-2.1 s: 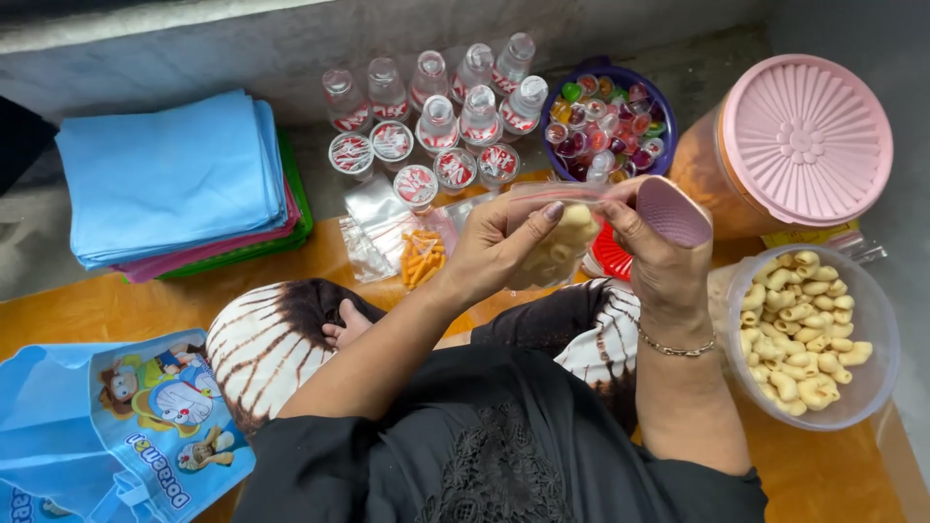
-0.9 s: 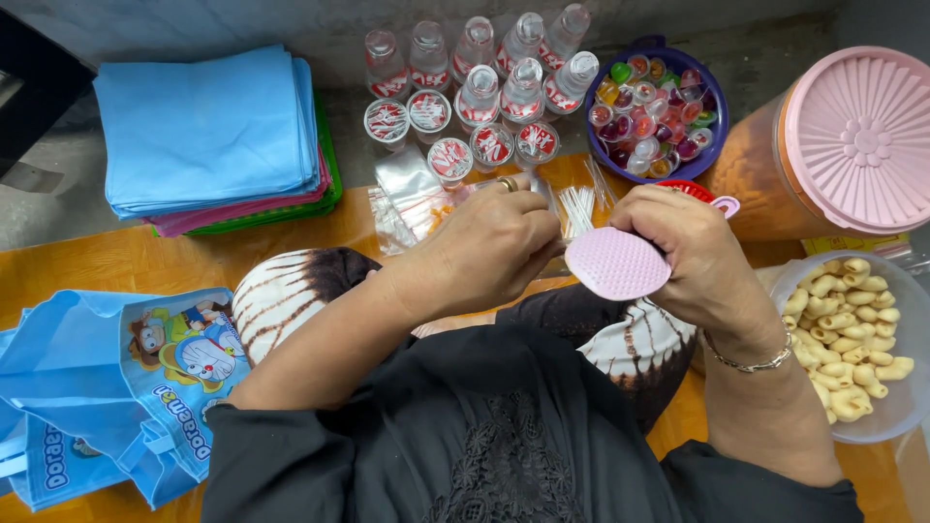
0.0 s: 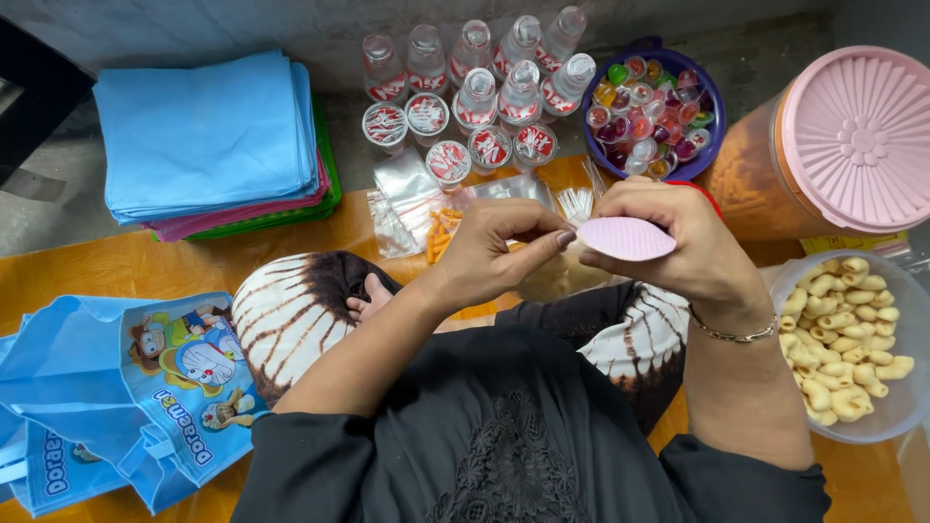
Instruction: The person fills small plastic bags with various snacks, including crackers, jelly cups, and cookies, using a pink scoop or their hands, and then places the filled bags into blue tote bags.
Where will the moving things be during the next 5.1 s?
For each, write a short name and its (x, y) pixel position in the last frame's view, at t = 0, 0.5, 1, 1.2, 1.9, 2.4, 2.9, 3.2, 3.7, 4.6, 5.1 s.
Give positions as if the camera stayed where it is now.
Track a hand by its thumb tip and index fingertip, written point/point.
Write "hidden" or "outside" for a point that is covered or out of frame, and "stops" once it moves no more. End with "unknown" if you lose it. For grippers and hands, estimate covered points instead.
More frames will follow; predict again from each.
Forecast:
small plastic bag of macaroni crackers: (559, 273) (548, 266) (523, 255) (508, 247) (512, 260) (488, 280) stops
pink plastic scoop: (628, 238) (605, 236) (603, 209) (584, 195) (527, 206) (548, 203) (541, 204) (531, 206) (787, 216) outside outside
round pink container lid: (865, 139) (865, 139) (865, 139) (865, 139) (865, 139) (865, 139) (865, 139) (865, 139) (865, 139) (865, 139) (843, 146)
clear zip bag for jelly cups: hidden hidden hidden hidden hidden (391, 200) (398, 182) (372, 169) (419, 175) (615, 200) (659, 209)
left hand: (570, 231)/(575, 236) (552, 218)/(548, 229) (529, 194)/(531, 194) (519, 185)/(519, 188) (483, 232)/(483, 239) (387, 203)/(380, 209) (400, 198)/(388, 205) (371, 196)/(369, 200) (420, 188)/(419, 191) (605, 192)/(602, 196) (651, 210)/(650, 211)
right hand: (577, 257)/(588, 242) (576, 250)/(589, 245) (579, 227)/(587, 237) (557, 218)/(571, 229) (527, 217)/(529, 225) (550, 218)/(555, 214) (538, 221)/(550, 208) (534, 216)/(536, 215) (782, 247)/(813, 217) outside (906, 190)/outside

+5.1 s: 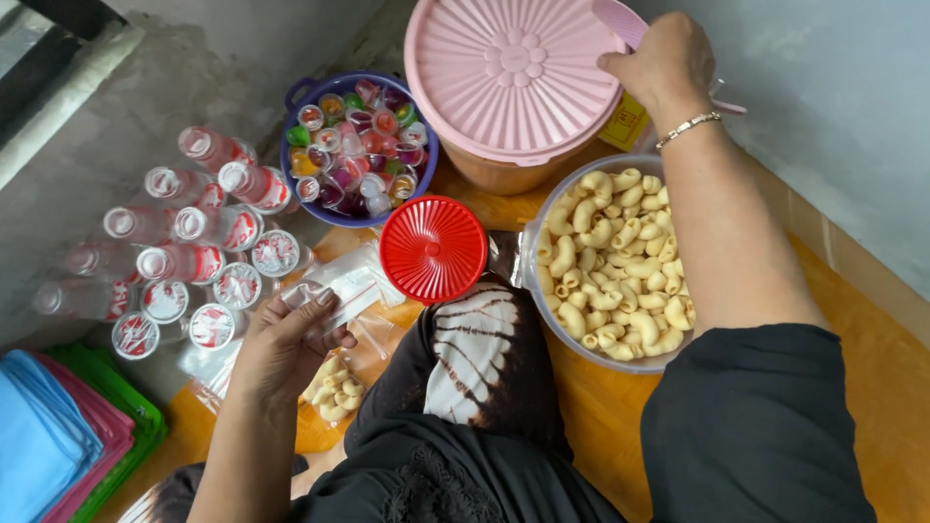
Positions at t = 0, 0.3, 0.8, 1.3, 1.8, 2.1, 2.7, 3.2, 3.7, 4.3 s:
pink plastic scoop: (628, 29) outside (795, 232) (609, 250) (627, 238) (630, 236) (622, 276) stops
round pink container lid: (516, 61) (556, 48) (672, 243) (637, 260) (644, 257) (635, 260) stops
clear zip bag for jelly cups: (337, 291) (300, 316) (296, 340) (302, 336) (338, 327) (326, 353) (287, 297) (311, 315) (364, 358) (340, 345)
left hand: (327, 301)/(331, 300) (295, 327)/(304, 322) (293, 347)/(290, 344) (300, 349)/(298, 350) (339, 341)/(334, 342) (325, 359)/(326, 352) (318, 315)/(317, 317) (341, 335)/(332, 321) (361, 355)/(357, 352) (334, 369)/(329, 326)
right hand: (595, 63)/(644, 61) (677, 6)/outside (782, 244)/(790, 253) (580, 271)/(606, 205) (604, 252)/(633, 194) (594, 248)/(655, 197) (348, 323)/(343, 326) (323, 339)/(326, 345) (351, 344)/(363, 354) (362, 332)/(363, 324)

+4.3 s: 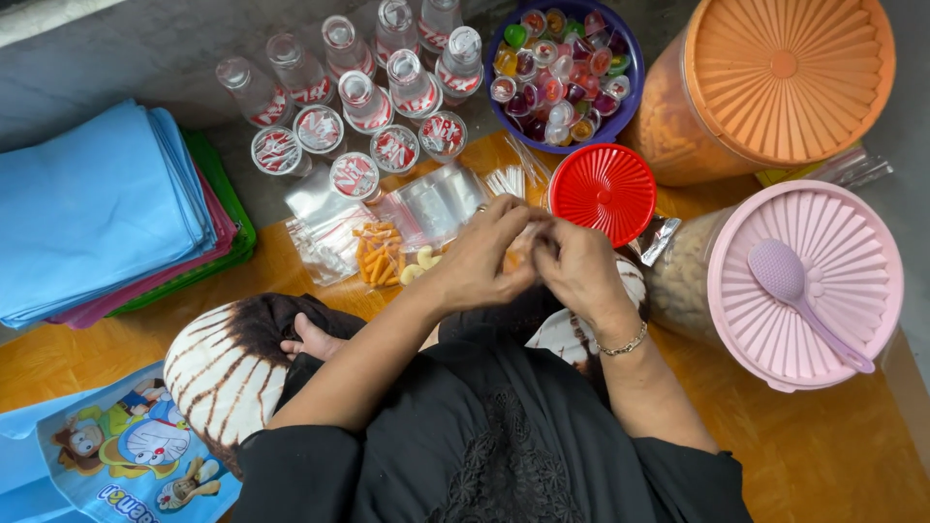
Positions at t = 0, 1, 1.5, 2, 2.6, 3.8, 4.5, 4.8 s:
clear zip bag for jelly cups: (526, 247) (485, 190) (469, 152) (489, 164) (479, 178) (469, 163) (463, 174) (470, 173)
purple jelly cup: hidden hidden hidden (510, 147) (489, 176) (463, 198) hidden hidden
left hand: (534, 264)/(543, 225) (489, 213)/(474, 196) (488, 176)/(466, 137) (504, 185)/(483, 140) (503, 190)/(512, 171) (490, 192)/(493, 175) (484, 194)/(472, 171) (489, 191)/(477, 168)
right hand: (539, 246)/(537, 239) (486, 191)/(487, 183) (546, 101)/(550, 96) (520, 131)/(523, 132) (491, 169)/(491, 166) (503, 123)/(493, 128) (583, 107)/(597, 88) (552, 103)/(571, 86)

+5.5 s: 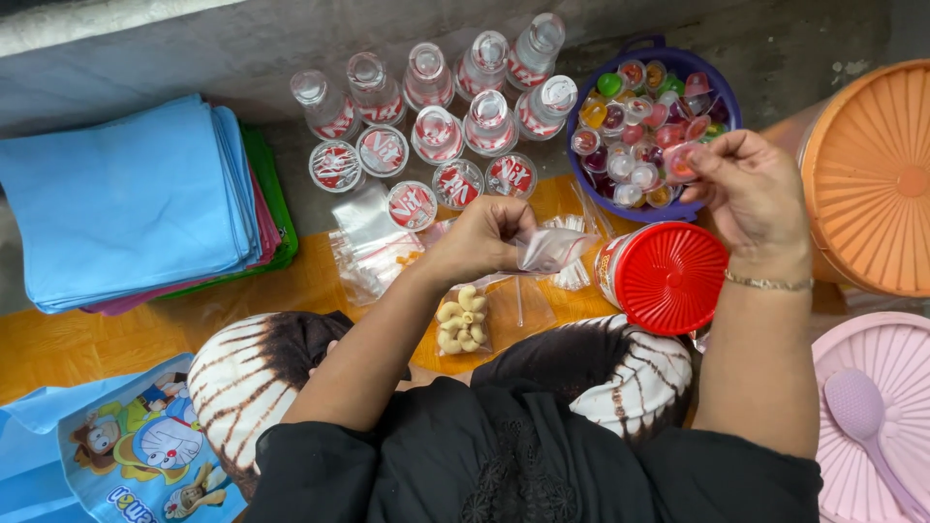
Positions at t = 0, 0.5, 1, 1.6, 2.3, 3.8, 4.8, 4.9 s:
clear zip bag for jelly cups: (552, 250) (550, 280) (549, 301) (544, 298) (543, 292) (551, 290) (546, 209) (540, 212)
purple jelly cup: hidden hidden (535, 327) (533, 317) (531, 315) (527, 329) (554, 262) (549, 261)
red jelly cup: (683, 161) (589, 274) (581, 293) (554, 279) (552, 274) (536, 295) hidden hidden
left hand: (555, 269)/(530, 251) (572, 310)/(560, 285) (572, 332)/(576, 323) (563, 275)/(596, 252) (560, 277)/(590, 250) (550, 327)/(565, 277) (562, 258)/(557, 213) (556, 265)/(554, 232)
right hand: (694, 153)/(706, 154) (582, 286)/(586, 294) (573, 305)/(575, 301) (546, 298)/(556, 287) (565, 279)/(564, 280) (571, 267)/(577, 248) (663, 191)/(664, 190) (655, 193)/(658, 187)

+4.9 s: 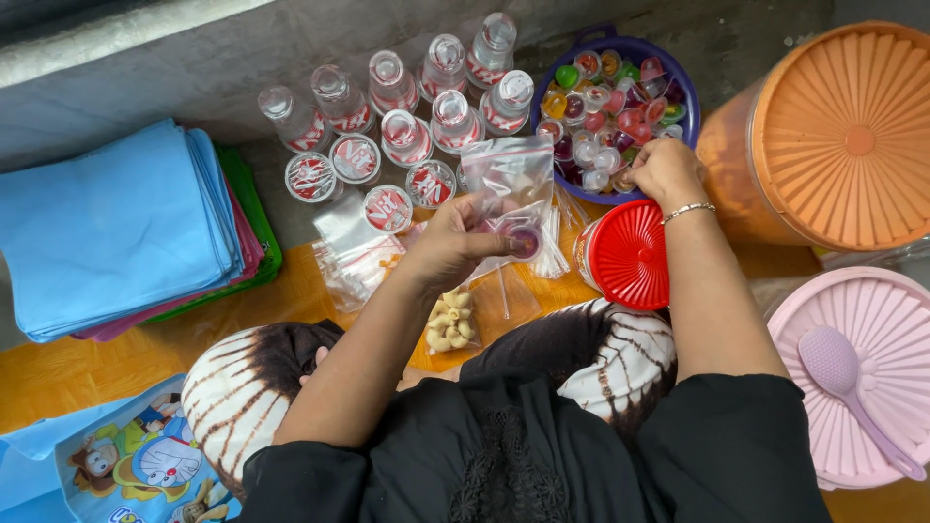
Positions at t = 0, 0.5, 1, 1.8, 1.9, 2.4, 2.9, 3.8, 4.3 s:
clear zip bag for jelly cups: (509, 196) (532, 229) (543, 255) (524, 280) (525, 281) (525, 290) (522, 293) (489, 257) (482, 229)
purple jelly cup: (522, 243) (521, 260) hidden hidden hidden hidden (518, 328) (493, 295) (498, 267)
orange jelly cup: hidden (665, 151) (587, 250) (553, 239) (550, 253) (543, 280) (530, 296) hidden hidden
left hand: (528, 246)/(524, 214) (528, 227)/(533, 238) (541, 268)/(515, 263) (560, 315)/(544, 296) (564, 311)/(542, 291) (556, 307)/(535, 290) (553, 270)/(564, 287) (508, 261)/(504, 251) (504, 249)/(499, 220)
right hand: (628, 176)/(631, 169) (677, 149)/(684, 141) (605, 263)/(581, 241) (556, 254)/(556, 258) (557, 267)/(555, 272) (555, 285)/(550, 290) (561, 276)/(574, 275) (664, 126)/(659, 122) (574, 76)/(581, 55)

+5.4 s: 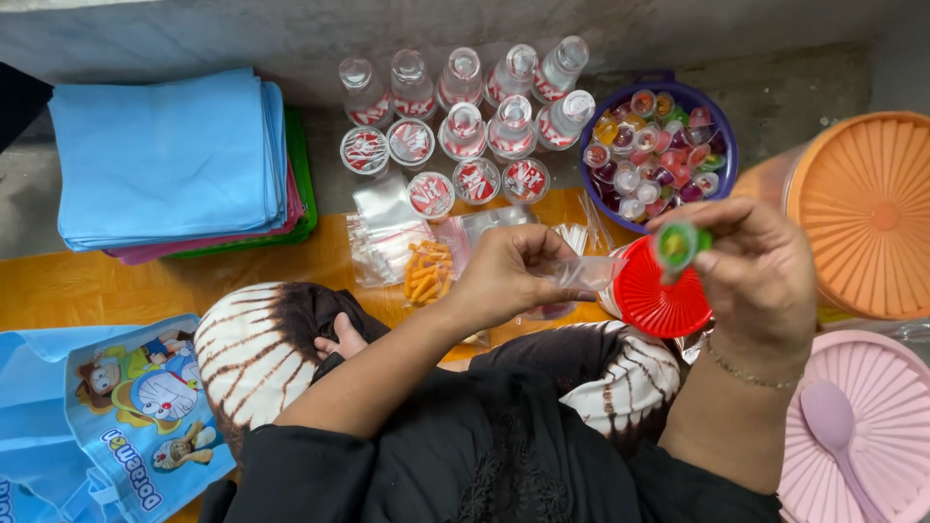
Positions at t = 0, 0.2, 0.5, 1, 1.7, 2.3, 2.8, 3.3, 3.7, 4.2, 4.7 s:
clear zip bag for jelly cups: (575, 282) (565, 303) (544, 337) (543, 355) (521, 397) (513, 372) (502, 365) (489, 361) (501, 312) (508, 291) (498, 306)
purple jelly cup: (554, 308) hidden hidden hidden hidden hidden (505, 391) (498, 388) (511, 354) (506, 332) (503, 352)
red jelly cup: hidden hidden (514, 361) (506, 381) (496, 402) hidden hidden (472, 380) (480, 349) hidden hidden
orange jelly cup: hidden hidden hidden hidden (518, 411) (507, 383) (509, 377) (511, 371) hidden hidden hidden
green jelly cup: (677, 245) (605, 338) (566, 409) (552, 502) (506, 503) (473, 447) (430, 460) (402, 435) (434, 369) (460, 365) (432, 362)
left hand: (591, 299)/(570, 276) (589, 324)/(561, 304) (571, 347)/(558, 315) (561, 376)/(545, 338) (568, 404)/(574, 351) (547, 360)/(576, 319) (531, 389)/(549, 361) (531, 355)/(539, 322) (503, 265)/(520, 273) (510, 302)/(505, 266) (512, 330)/(504, 272)
right hand: (695, 258)/(695, 224) (608, 321)/(611, 285) (571, 327)/(616, 309) (583, 382)/(625, 352) (554, 403)/(554, 368) (529, 365)/(528, 346) (516, 348)/(506, 343) (499, 341)/(501, 325) (533, 298)/(576, 234) (531, 304)/(532, 286) (513, 323)/(524, 277)

